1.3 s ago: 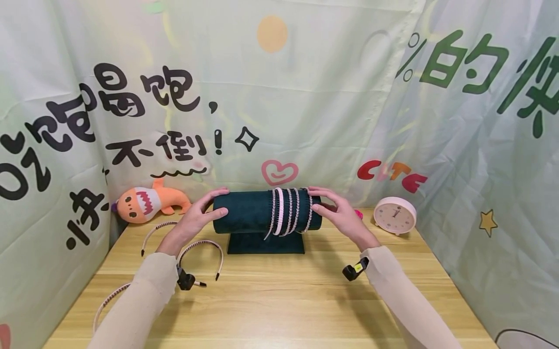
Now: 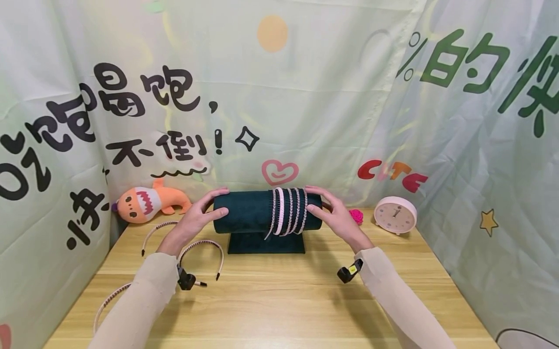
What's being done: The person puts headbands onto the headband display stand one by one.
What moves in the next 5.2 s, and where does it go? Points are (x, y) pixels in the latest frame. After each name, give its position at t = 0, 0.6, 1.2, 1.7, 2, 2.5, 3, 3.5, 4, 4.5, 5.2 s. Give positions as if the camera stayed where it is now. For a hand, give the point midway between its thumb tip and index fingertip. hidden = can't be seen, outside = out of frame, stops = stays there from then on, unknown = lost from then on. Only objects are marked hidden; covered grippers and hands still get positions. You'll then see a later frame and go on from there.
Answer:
pink headband with black teeth: (114, 294) (114, 294) (114, 294) (114, 294) (114, 294) (114, 294) (114, 294) (114, 294) (128, 283) (124, 280) (116, 281)

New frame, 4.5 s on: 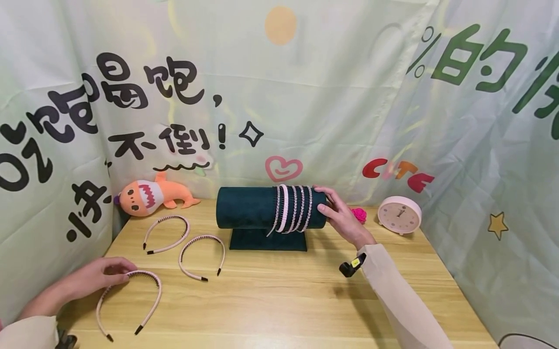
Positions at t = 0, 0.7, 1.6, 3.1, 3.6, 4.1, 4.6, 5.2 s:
pink headband with black teeth: (126, 275) (117, 276) (112, 273) (129, 233) (157, 217) (178, 212) (196, 206) (210, 204)
left hand: (134, 276) (125, 278) (124, 272) (138, 222) (164, 208) (187, 201) (205, 195) (218, 190)

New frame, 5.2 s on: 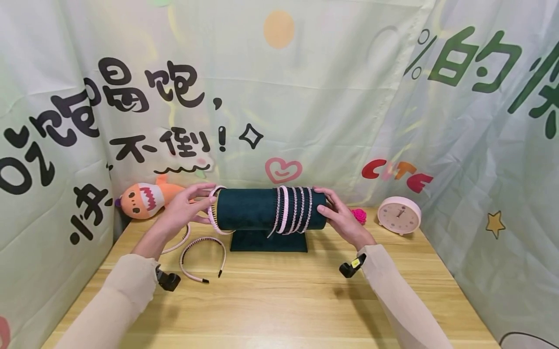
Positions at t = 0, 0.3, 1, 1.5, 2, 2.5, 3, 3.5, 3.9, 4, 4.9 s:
pink headband with black teeth: (211, 206) (213, 206) (217, 206) (216, 206) (215, 206) (228, 207) (235, 207) (238, 206) (245, 206) (247, 206) (255, 208)
left hand: (219, 192) (223, 192) (225, 191) (223, 200) (223, 201) (234, 199) (241, 198) (243, 198) (251, 197) (252, 197) (261, 197)

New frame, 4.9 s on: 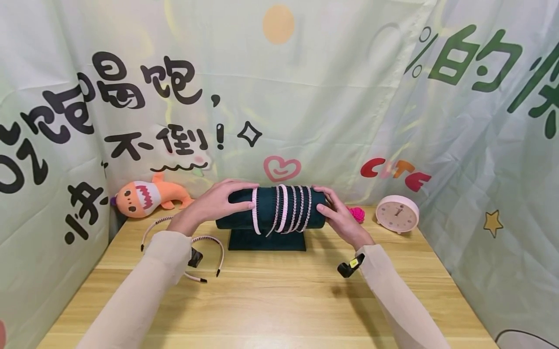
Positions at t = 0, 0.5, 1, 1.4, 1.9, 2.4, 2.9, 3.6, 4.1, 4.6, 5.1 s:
pink headband with black teeth: (198, 238) (198, 238) (198, 238) (198, 238) (198, 238) (198, 238) (196, 238) (189, 239) (183, 243) (177, 245) (171, 248)
left hand: (260, 196) (261, 195) (229, 185) (210, 200) (204, 224) (206, 235) (206, 238) (201, 241) (192, 245) (184, 250) (177, 252)

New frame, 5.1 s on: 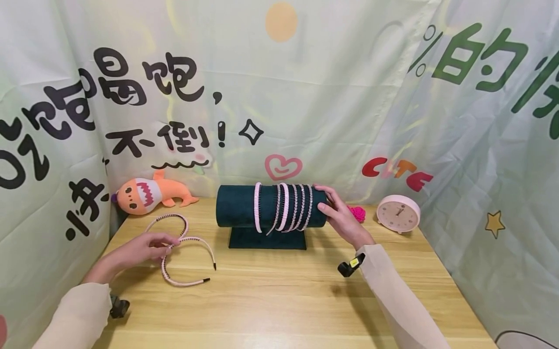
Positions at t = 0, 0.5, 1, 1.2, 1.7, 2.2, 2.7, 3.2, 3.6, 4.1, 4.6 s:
pink headband with black teeth: (171, 245) (166, 246) (160, 242) (160, 239) (165, 231) (175, 217) (186, 209) (197, 204) (205, 203) (213, 203) (216, 203)
left hand: (178, 250) (173, 248) (169, 238) (167, 234) (173, 222) (182, 208) (194, 197) (205, 190) (212, 189) (220, 190) (222, 191)

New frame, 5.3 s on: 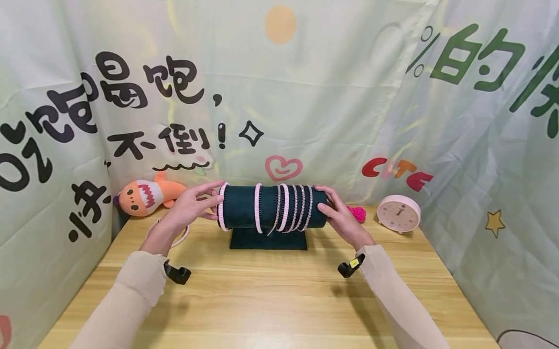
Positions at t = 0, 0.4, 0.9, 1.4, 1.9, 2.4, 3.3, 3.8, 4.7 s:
pink headband with black teeth: (220, 205) (221, 205) (221, 205) (231, 205) (240, 205) (245, 205) stops
left hand: (228, 189) (225, 191) (227, 197) (236, 198) (245, 198) (251, 198) (249, 197) (217, 190) (162, 213)

